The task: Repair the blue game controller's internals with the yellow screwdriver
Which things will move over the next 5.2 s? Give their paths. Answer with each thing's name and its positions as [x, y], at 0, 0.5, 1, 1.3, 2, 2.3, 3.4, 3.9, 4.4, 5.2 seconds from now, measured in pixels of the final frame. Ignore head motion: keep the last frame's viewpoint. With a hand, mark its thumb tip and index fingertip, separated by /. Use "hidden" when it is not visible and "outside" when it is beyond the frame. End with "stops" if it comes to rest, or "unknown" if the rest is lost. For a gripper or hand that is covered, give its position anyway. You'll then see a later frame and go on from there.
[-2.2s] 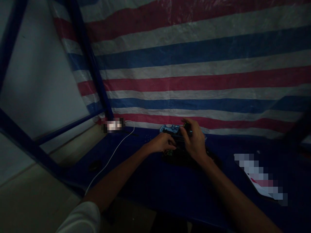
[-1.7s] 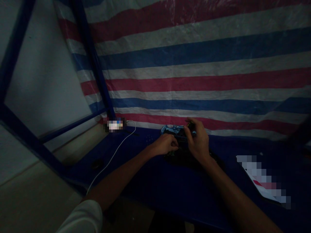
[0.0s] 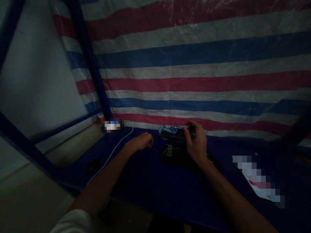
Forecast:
yellow and black screwdriver: [191, 130] [192, 129] hidden hidden hidden hidden [192, 122] [182, 130] [179, 130] [178, 129]
small black plastic part with wire: [182, 156] [182, 156] [182, 156] [183, 151] [186, 158] [183, 173] [182, 175] stops
left hand: [150, 147]/[151, 147] [150, 148]/[152, 147] [165, 140]/[167, 139] [168, 143]/[172, 143] [169, 140]/[173, 141] [170, 143]/[173, 143] [167, 143]/[172, 143] [169, 145]/[174, 144] [170, 145]/[174, 145] [174, 143]/[178, 145]
right hand: [186, 129]/[187, 122] [187, 129]/[189, 121] [183, 133]/[178, 130] [179, 157]/[178, 149] [183, 168]/[183, 158] [186, 187]/[183, 172] [186, 119]/[186, 118] [177, 128]/[177, 126] [174, 128]/[174, 125] [174, 129]/[173, 123]

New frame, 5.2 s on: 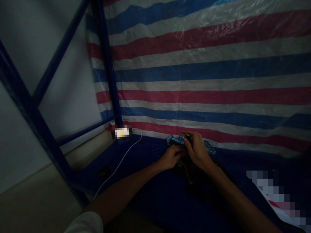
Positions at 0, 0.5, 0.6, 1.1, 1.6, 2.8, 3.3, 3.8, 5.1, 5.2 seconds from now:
yellow and black screwdriver: [188, 139] [187, 140] [187, 142] [188, 140] [185, 140] [190, 140] [194, 140] [191, 140] stops
right hand: [185, 139]/[183, 133] [188, 140]/[184, 133] [184, 142]/[185, 136] [188, 140]/[186, 134] [182, 142]/[183, 133] [185, 143]/[187, 131] [190, 141]/[191, 132] [187, 142]/[188, 135] [189, 141]/[187, 132] [190, 141]/[187, 132]

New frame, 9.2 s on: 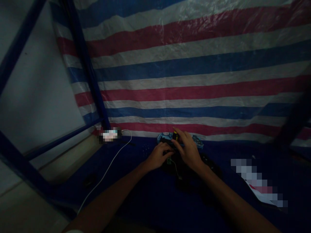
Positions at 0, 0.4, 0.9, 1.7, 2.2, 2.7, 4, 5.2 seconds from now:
yellow and black screwdriver: [175, 136] [175, 135] [175, 136] [179, 135] [186, 134] [190, 131] stops
left hand: [174, 153]/[174, 153] [172, 151]/[175, 151] [174, 150]/[173, 150] [172, 148]/[173, 151] [172, 156]/[173, 155] [173, 157]/[172, 155] [149, 151]/[153, 148] [143, 158]/[145, 159]
right hand: [173, 140]/[173, 128] [175, 140]/[173, 128] [174, 140]/[173, 127] [176, 138]/[176, 129] [181, 135]/[184, 127] [186, 132]/[189, 124] [186, 133]/[189, 126] [185, 133]/[188, 127]

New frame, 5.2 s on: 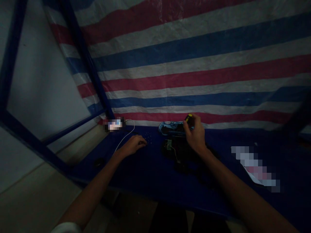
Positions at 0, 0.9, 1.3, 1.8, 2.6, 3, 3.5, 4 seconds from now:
yellow and black screwdriver: [189, 120] [190, 120] [181, 126] [179, 128] [177, 129] stops
left hand: [145, 145]/[147, 145] [150, 138]/[152, 137] [168, 139]/[173, 139] [169, 145]/[171, 151] [167, 146]/[169, 152] [168, 146]/[171, 148] [175, 143]/[176, 144] [176, 144]/[174, 144]
right hand: [185, 121]/[188, 115] [185, 121]/[189, 114] [177, 130]/[179, 119] [175, 132]/[177, 121] [174, 133]/[175, 122] [174, 133]/[172, 124] [173, 131]/[172, 124] [172, 130]/[174, 125]

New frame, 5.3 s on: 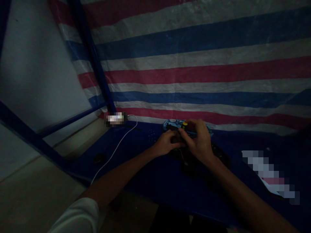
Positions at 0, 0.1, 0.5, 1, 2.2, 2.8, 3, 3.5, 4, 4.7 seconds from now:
yellow and black screwdriver: [184, 127] [187, 128] [182, 127] [189, 124] [186, 127] [186, 125] [186, 125] [187, 126] [191, 127] [191, 127]
left hand: [184, 145]/[182, 138] [183, 144]/[185, 141] [185, 145]/[180, 142] [178, 140]/[180, 141] [178, 148]/[181, 145] [178, 148]/[180, 146] [179, 147]/[181, 146] [182, 146]/[180, 146] [180, 145]/[177, 147] [178, 145]/[174, 148]

